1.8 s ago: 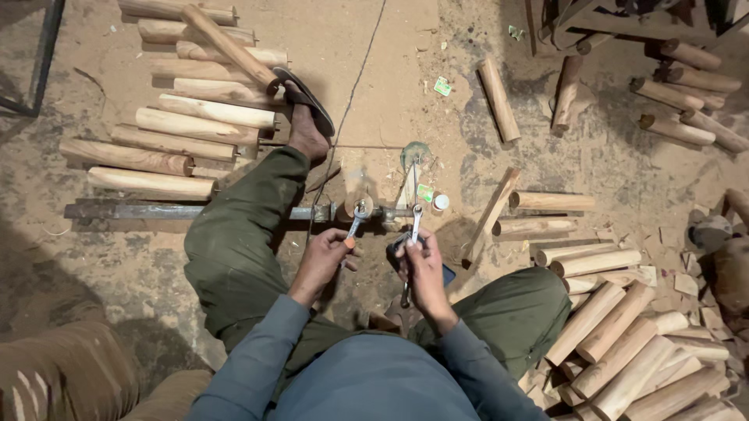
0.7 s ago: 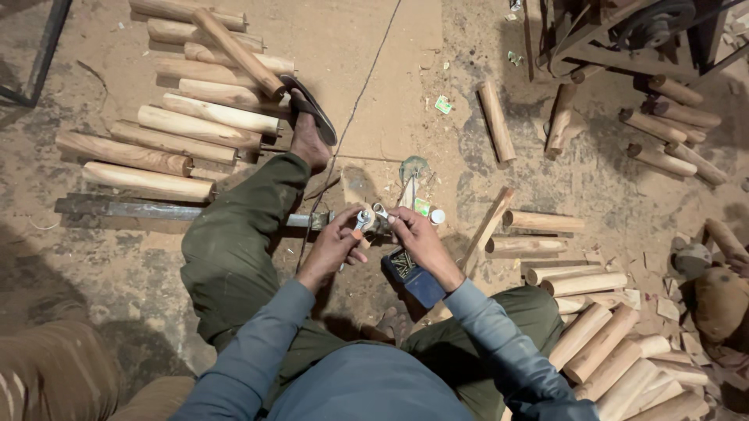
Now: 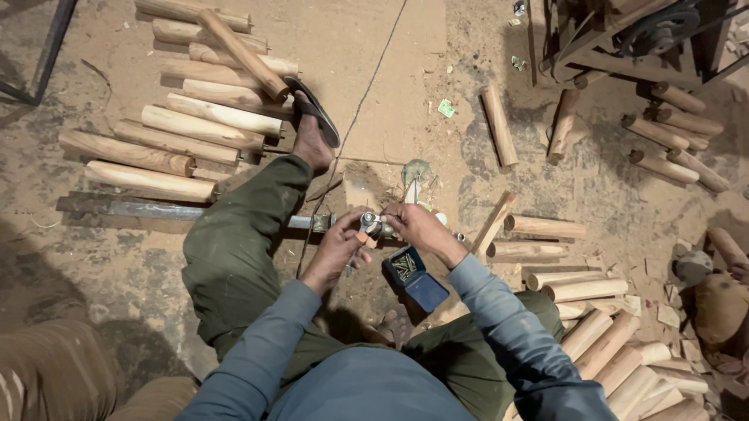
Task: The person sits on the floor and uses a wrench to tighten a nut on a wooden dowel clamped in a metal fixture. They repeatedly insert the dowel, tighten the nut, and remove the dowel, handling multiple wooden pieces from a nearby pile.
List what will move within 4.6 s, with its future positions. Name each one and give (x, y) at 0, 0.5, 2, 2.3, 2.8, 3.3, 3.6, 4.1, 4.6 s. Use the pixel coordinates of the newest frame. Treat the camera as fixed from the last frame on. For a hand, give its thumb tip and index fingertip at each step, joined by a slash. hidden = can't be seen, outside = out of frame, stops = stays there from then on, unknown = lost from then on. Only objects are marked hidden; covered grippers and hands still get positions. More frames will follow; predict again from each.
long ring spanner: (412, 227) (401, 257) (383, 246) (403, 253) (396, 285) (447, 258) (401, 229) (405, 230) (405, 212)
short open-end wrench: (358, 243) (356, 253) (369, 244) (362, 266) (392, 263) (415, 261) stops
left hand: (368, 235)/(368, 213) (360, 227)/(358, 230) (388, 228)/(384, 245) (374, 226)/(387, 242) (378, 270)/(381, 285) (376, 240)/(340, 204) (382, 213)/(373, 203) (379, 212)/(373, 208) (380, 210)/(371, 211)
right hand: (381, 221)/(383, 223) (396, 238)/(390, 232) (387, 262)/(389, 271) (402, 275)/(404, 287) (385, 294)/(382, 298) (432, 259)/(429, 264) (416, 251)/(417, 251) (420, 236)/(422, 242) (425, 213)/(429, 212)

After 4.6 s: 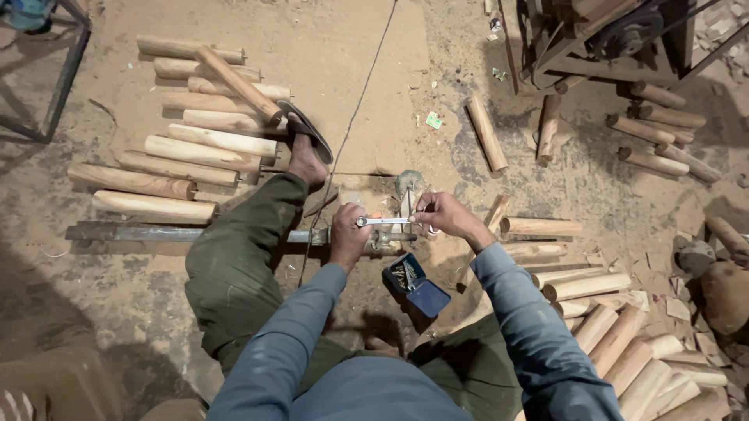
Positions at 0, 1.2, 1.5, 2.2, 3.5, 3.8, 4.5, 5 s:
long ring spanner: (396, 221) (373, 238) (333, 226) (352, 247) (401, 193) (373, 248) (407, 222) (391, 236)
left hand: (371, 220)/(362, 221) (379, 220)/(360, 199) (378, 221)/(358, 198) (383, 224)/(366, 205) (381, 226)/(363, 205) (384, 226)/(367, 204) (377, 226)/(361, 203) (381, 226)/(366, 207)
right hand: (414, 220)/(419, 219) (391, 307)/(373, 270) (264, 274)/(240, 269) (303, 296)/(295, 274) (429, 152)/(418, 148) (365, 302)/(351, 290) (453, 207)/(448, 193) (268, 167)/(262, 164)

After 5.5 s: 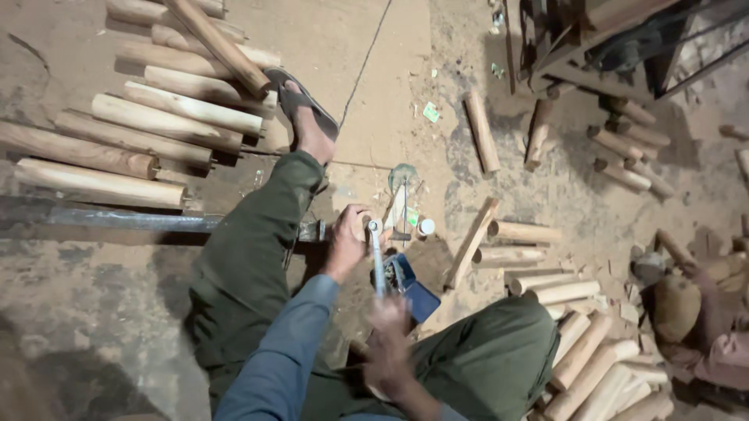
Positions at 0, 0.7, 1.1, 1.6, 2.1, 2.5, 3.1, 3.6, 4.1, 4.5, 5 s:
long ring spanner: (378, 264) (416, 228) (382, 272) (393, 264) (403, 256) (339, 253) (410, 235) (338, 255) (383, 206) (394, 270) (377, 280)
left hand: (385, 233)/(364, 211) (381, 236)/(361, 213) (378, 238)/(362, 214) (377, 244)/(359, 215) (377, 237)/(359, 211) (375, 237)/(361, 214) (376, 248)/(361, 221) (375, 249)/(358, 223) (376, 247)/(358, 223) (375, 245)/(360, 217) (369, 243)/(365, 221)
right hand: (383, 328)/(371, 311) (453, 222)/(453, 223) (389, 318)/(389, 292) (261, 174)/(258, 158) (443, 281)/(426, 254) (272, 296)/(258, 278) (459, 220)/(444, 216) (270, 296)/(246, 275) (403, 142)/(393, 144) (426, 306)/(413, 325) (385, 252)/(374, 258)

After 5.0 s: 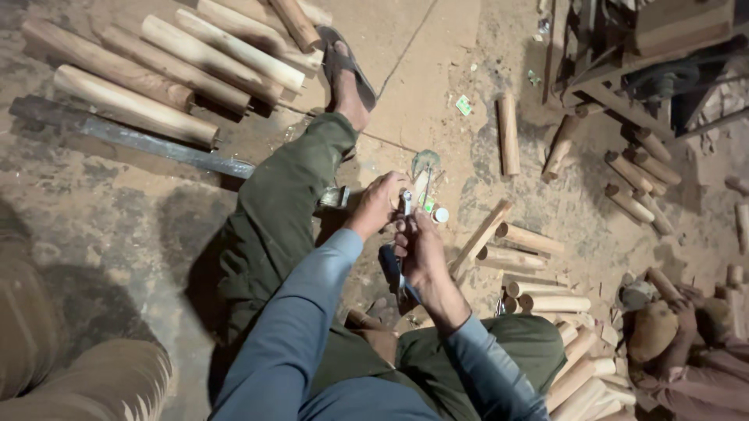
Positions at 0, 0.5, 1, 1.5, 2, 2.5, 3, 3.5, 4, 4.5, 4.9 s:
long ring spanner: (406, 237) (436, 216) (443, 154) (436, 171) (387, 226) (416, 205) (462, 172) (424, 142) (423, 150) (411, 237) (362, 227)
left hand: (399, 203)/(401, 180) (417, 217)/(403, 188) (414, 218)/(401, 187) (411, 220)/(401, 186) (409, 209)/(400, 185) (404, 207)/(401, 185) (406, 217)/(396, 186) (406, 218)/(396, 189) (408, 212)/(398, 187) stops
right hand: (420, 212)/(407, 216) (428, 201)/(442, 215) (415, 209)/(433, 187) (448, 169)/(457, 150) (371, 250)/(363, 247) (428, 199)/(402, 213) (414, 205)/(427, 197) (410, 205)/(425, 188) (426, 173)/(427, 149) (404, 230)/(402, 237) (376, 206)/(360, 219)

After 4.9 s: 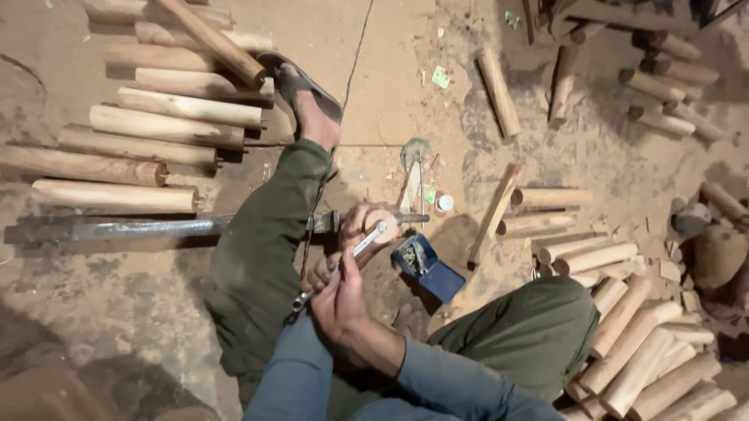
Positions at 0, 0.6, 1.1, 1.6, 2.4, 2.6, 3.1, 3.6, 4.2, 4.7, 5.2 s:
long ring spanner: (341, 268) (335, 267) (433, 209) (424, 200) (409, 251) (405, 251) (430, 269) (415, 273) (389, 304) (404, 312) (379, 286)
short open-end wrench: (419, 256) (419, 256) (419, 256) (419, 256) hidden hidden hidden (393, 252) (353, 260) (350, 248) (345, 251)
left hand: (388, 227)/(372, 205) (387, 229)/(371, 205) (388, 231)/(371, 205) (388, 235)/(371, 206) (387, 233)/(369, 207) (374, 232)/(364, 208) (337, 271)/(321, 230) (363, 307)/(355, 308) (353, 262)/(359, 271) (346, 251)/(353, 262) (336, 239)/(349, 251)
right hand: (350, 241)/(337, 261) (372, 223)/(358, 232) (429, 196)/(420, 220) (380, 226)/(400, 221) (382, 227)/(386, 242) (374, 234)/(374, 243) (409, 256)/(413, 254) (399, 265)/(404, 267) (377, 294)/(382, 299) (391, 319)/(386, 325) (381, 277)/(370, 289)

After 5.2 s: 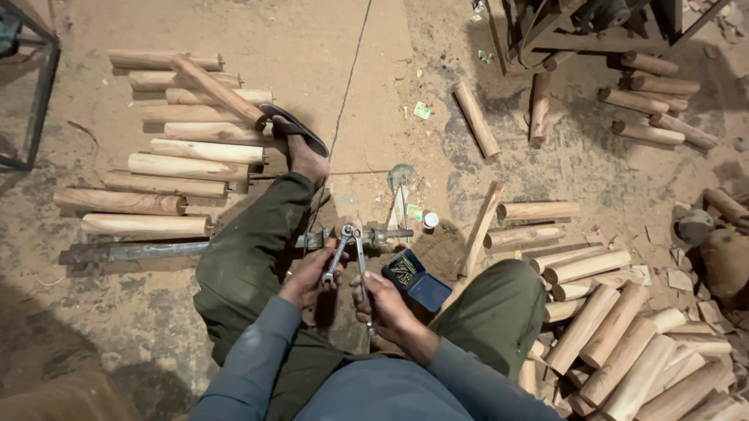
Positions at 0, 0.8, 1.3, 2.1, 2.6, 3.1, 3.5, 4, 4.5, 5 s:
long ring spanner: (364, 282) (340, 283) (345, 275) (347, 270) (330, 266) (321, 266) (336, 275) (330, 272) (354, 269) (368, 241)
short open-end wrench: (337, 255) (335, 260) (345, 248) (345, 250) (350, 254) (350, 257) (351, 259) (350, 250) (343, 251) (331, 269)
left hand: (331, 247)/(343, 258) (340, 244)/(341, 261) (365, 250)/(349, 261) (330, 239)/(352, 256) (327, 233)/(355, 257) (327, 236)/(357, 260) (348, 240)/(357, 259) (358, 248)/(347, 265) (353, 239)/(342, 262) (321, 249)/(337, 259)
right hand: (366, 274)/(356, 285) (341, 273)/(330, 289) (346, 272)/(342, 293) (350, 272)/(340, 287) (333, 263)/(320, 277) (325, 265)/(304, 273) (337, 271)/(313, 288) (334, 276)/(314, 298) (356, 273)/(353, 290) (359, 251)/(362, 250)

